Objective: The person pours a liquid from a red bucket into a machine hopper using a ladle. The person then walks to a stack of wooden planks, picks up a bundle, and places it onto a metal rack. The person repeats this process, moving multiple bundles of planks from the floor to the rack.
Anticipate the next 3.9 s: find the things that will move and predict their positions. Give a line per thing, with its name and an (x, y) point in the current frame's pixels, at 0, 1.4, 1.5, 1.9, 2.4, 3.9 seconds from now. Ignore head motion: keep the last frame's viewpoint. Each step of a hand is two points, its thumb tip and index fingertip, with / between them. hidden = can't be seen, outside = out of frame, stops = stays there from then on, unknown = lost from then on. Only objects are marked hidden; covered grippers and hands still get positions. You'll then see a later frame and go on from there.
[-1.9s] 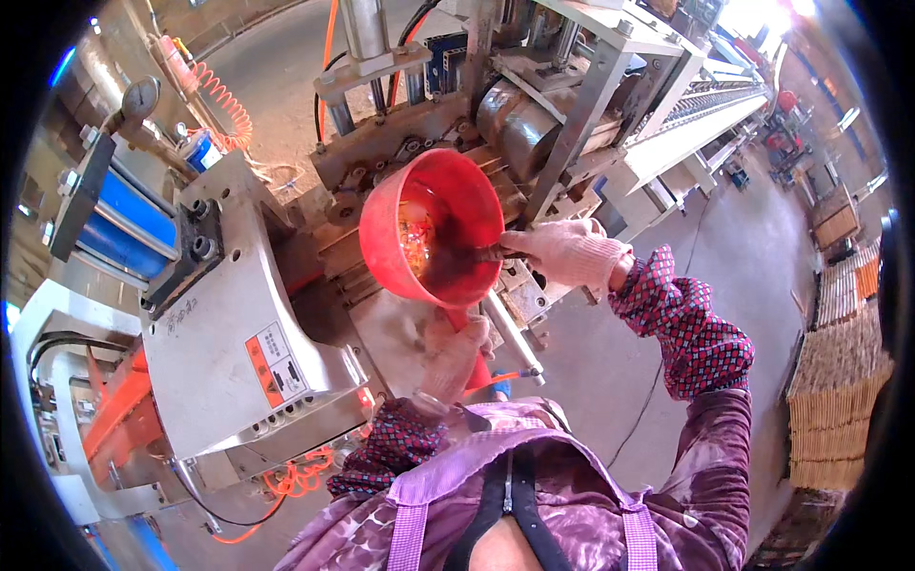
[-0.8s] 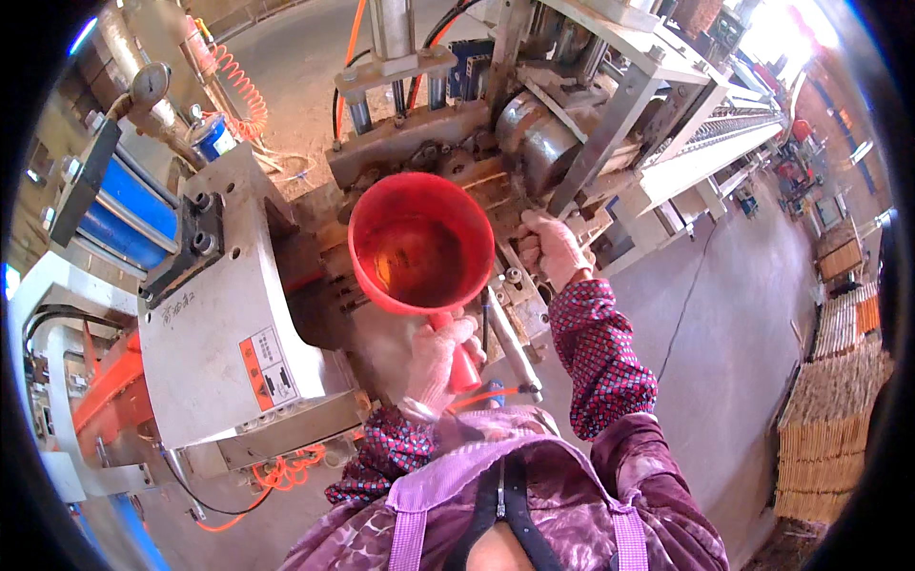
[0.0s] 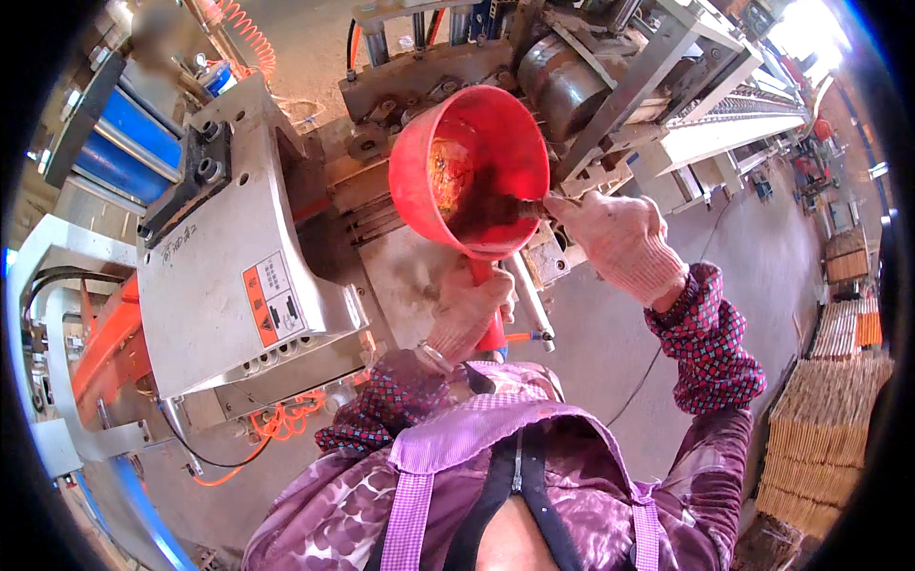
red plastic scoop with handle: (470, 186) (437, 183) (441, 184) (456, 183) (444, 181) (435, 187)
wooden-handled brush: (535, 208) (538, 156) (545, 158) (524, 208) (566, 121) (535, 150)
left hand: (511, 276)/(505, 268) (481, 263)/(480, 259) (483, 262)/(478, 257) (498, 270)/(496, 261) (487, 257)/(485, 248) (476, 263)/(475, 256)
right hand: (592, 230)/(564, 199) (537, 164)/(534, 175) (547, 170)/(541, 174) (567, 222)/(553, 198) (578, 142)/(564, 141) (548, 177)/(542, 165)

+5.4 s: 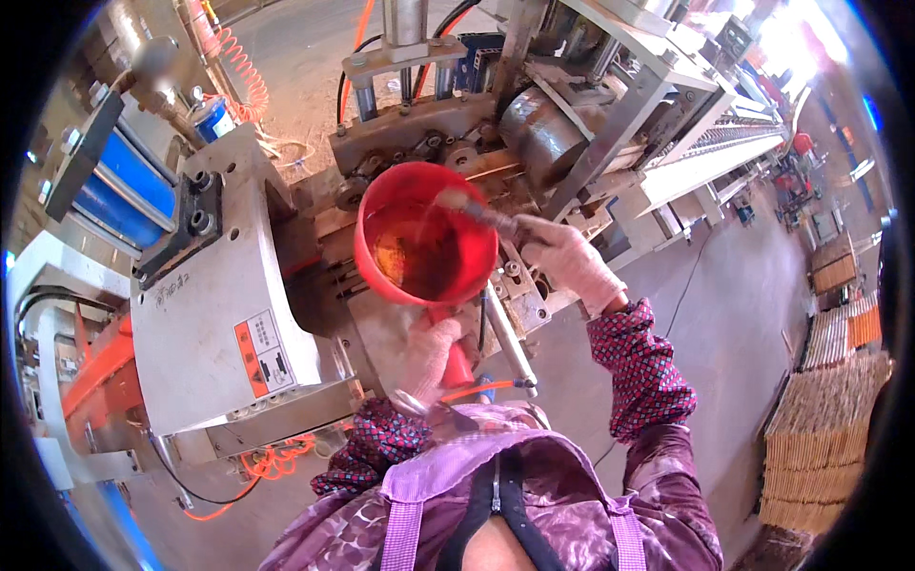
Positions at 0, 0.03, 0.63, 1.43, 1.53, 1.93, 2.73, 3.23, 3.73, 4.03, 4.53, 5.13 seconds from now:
red plastic scoop with handle: (427, 244) (420, 246) (414, 250) (420, 241) (426, 241) (423, 236) (409, 244) (409, 242) (437, 233) (421, 237) (417, 245) (414, 245)
wooden-handled brush: (500, 221) (502, 207) (526, 163) (515, 208) (493, 233) (503, 209) (525, 165) (516, 185) (499, 254) (494, 208) (523, 164) (487, 231)
right hand: (528, 247)/(518, 227) (531, 236)/(520, 227) (525, 180)/(523, 188) (527, 230)/(520, 218) (524, 249)/(517, 226) (526, 232)/(523, 229) (527, 173)/(525, 185) (519, 196)/(513, 206) (527, 255)/(528, 244) (524, 223)/(514, 213) (531, 174)/(525, 186) (517, 242)/(513, 232)

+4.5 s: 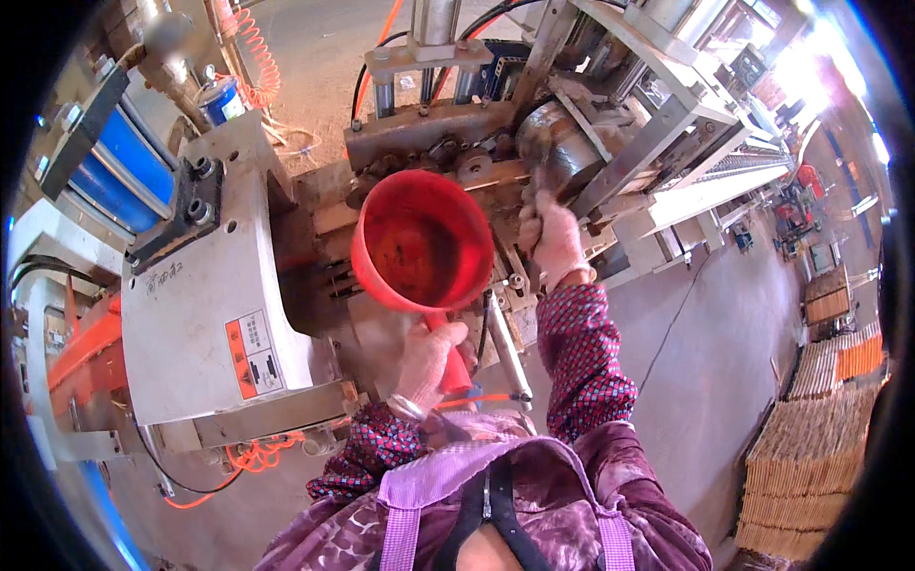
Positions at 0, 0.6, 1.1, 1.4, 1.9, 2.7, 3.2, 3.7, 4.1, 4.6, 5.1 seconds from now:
red plastic scoop with handle: (425, 251) (422, 252) (412, 246) (417, 248) (428, 247) (430, 246) (418, 248) (413, 278) (414, 389) outside outside
wooden-handled brush: (539, 178) (497, 244) (533, 184) (540, 197) (534, 207) (499, 233) (533, 199) (524, 209) (471, 391) (326, 547) outside
left hand: (465, 324)/(462, 315) (464, 329)/(461, 321) (453, 317)/(454, 306) (458, 323)/(458, 318) (464, 324)/(463, 322) (469, 324)/(466, 314) (455, 325)/(453, 315) (458, 358)/(457, 353) (471, 451)/(466, 437) outside outside
right hand: (547, 189)/(538, 201) (527, 259)/(524, 248) (545, 213)/(535, 214) (537, 205)/(529, 216) (525, 228)/(522, 229) (523, 248)/(521, 231) (542, 203)/(532, 215) (529, 229)/(522, 244) (491, 394)/(492, 376) (373, 542)/(350, 533) outside

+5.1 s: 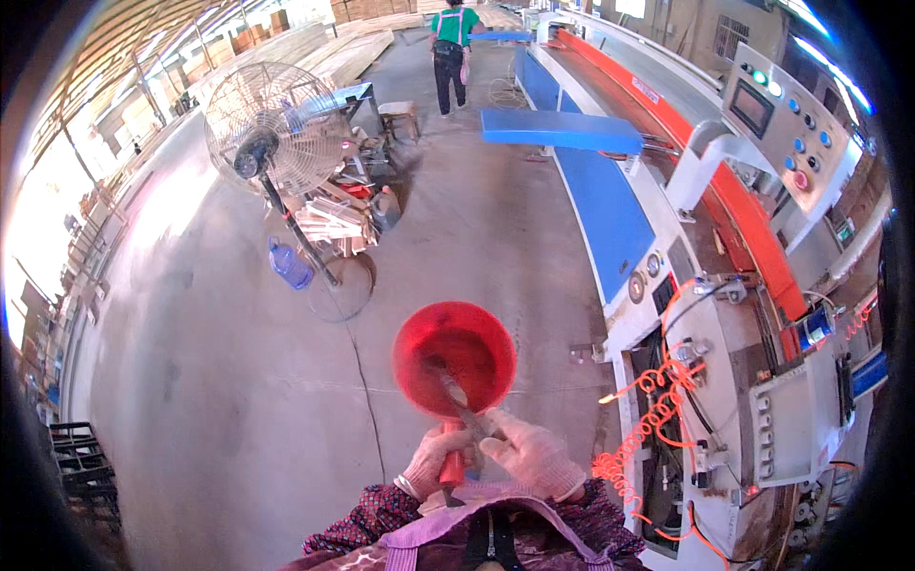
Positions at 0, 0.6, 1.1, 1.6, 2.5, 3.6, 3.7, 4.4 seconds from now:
red plastic scoop with handle: (455, 367) (386, 247) (400, 158) (373, 132) (310, 168) hidden hidden hidden
wooden-handled brush: (463, 410) (404, 264) (420, 153) (388, 123) (306, 161) hidden hidden hidden
left hand: (470, 436)/(472, 434) (403, 278)/(405, 282) (409, 174)/(411, 179) (386, 137)/(388, 138) (322, 167)/(325, 174) (392, 123)/(391, 124) (392, 121)/(390, 122) (388, 92)/(386, 93)
right hand: (491, 443)/(498, 412) (459, 241)/(465, 227) (438, 146)/(444, 140) (442, 107)/(447, 107) (440, 103)/(445, 107) (423, 72)/(424, 76) (422, 72)/(423, 76) (404, 62)/(406, 65)

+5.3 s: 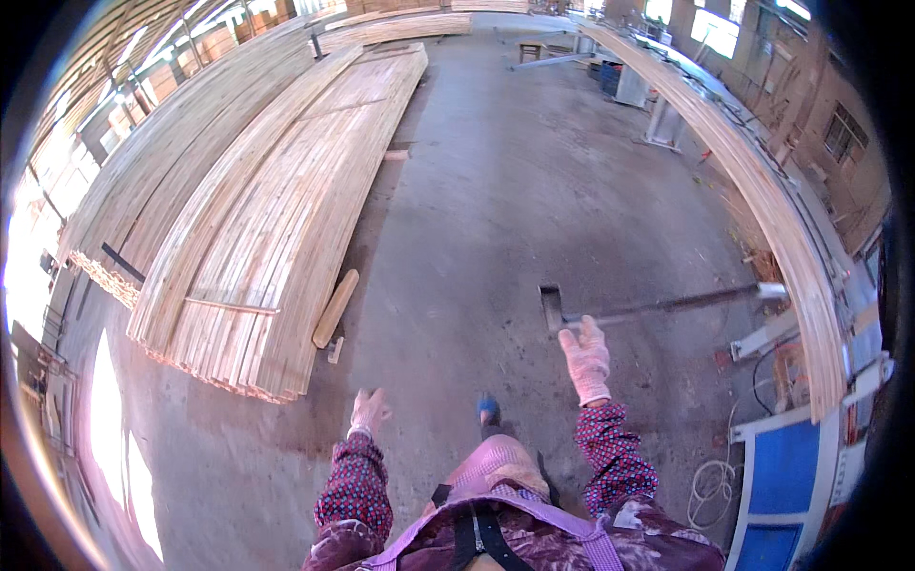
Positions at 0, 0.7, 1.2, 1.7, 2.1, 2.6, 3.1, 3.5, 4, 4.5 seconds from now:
left hand: (379, 396)/(379, 396) (372, 358)/(364, 361) (404, 152)/(402, 152) (382, 172)/(380, 176) (385, 133)/(381, 129) (415, 92)/(412, 96) (412, 92)/(407, 94) (452, 53)/(451, 57) (458, 63)/(457, 65) (498, 56)/(498, 56)
right hand: (562, 333)/(583, 319) (494, 235)/(502, 245) (471, 161)/(477, 172) (456, 101)/(461, 107) (448, 86)/(452, 92) (453, 74)/(456, 80) (459, 53)/(461, 57) (486, 46)/(490, 51) (502, 51)/(503, 56) (513, 51)/(514, 55)

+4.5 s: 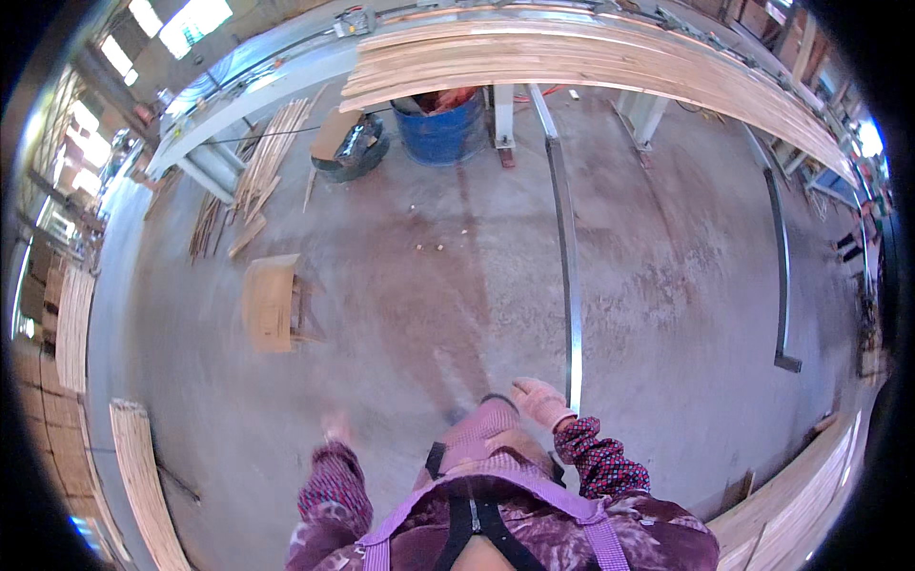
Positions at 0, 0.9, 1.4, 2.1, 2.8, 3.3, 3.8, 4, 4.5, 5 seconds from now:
bundle of long wooden planks: hidden (578, 78) (596, 76) (604, 61) (576, 60) (541, 75) (519, 75) (511, 78) stops
left hand: (346, 427)/(341, 427) (456, 141)/(448, 118) (460, 123)/(464, 105) (458, 123)/(461, 100) (467, 120)/(466, 91) (470, 126)/(465, 108) (475, 119)/(471, 96) (475, 120)/(471, 94) (478, 118)/(471, 86) (483, 116)/(474, 80)
right hand: (512, 391)/(516, 384) (512, 112)/(523, 96) (526, 110)/(531, 108) (514, 112)/(518, 104) (525, 96)/(531, 93) (520, 81)/(525, 78) (516, 77)/(516, 70) (518, 84)/(521, 80) (519, 79)/(520, 65) (515, 69)/(523, 67)

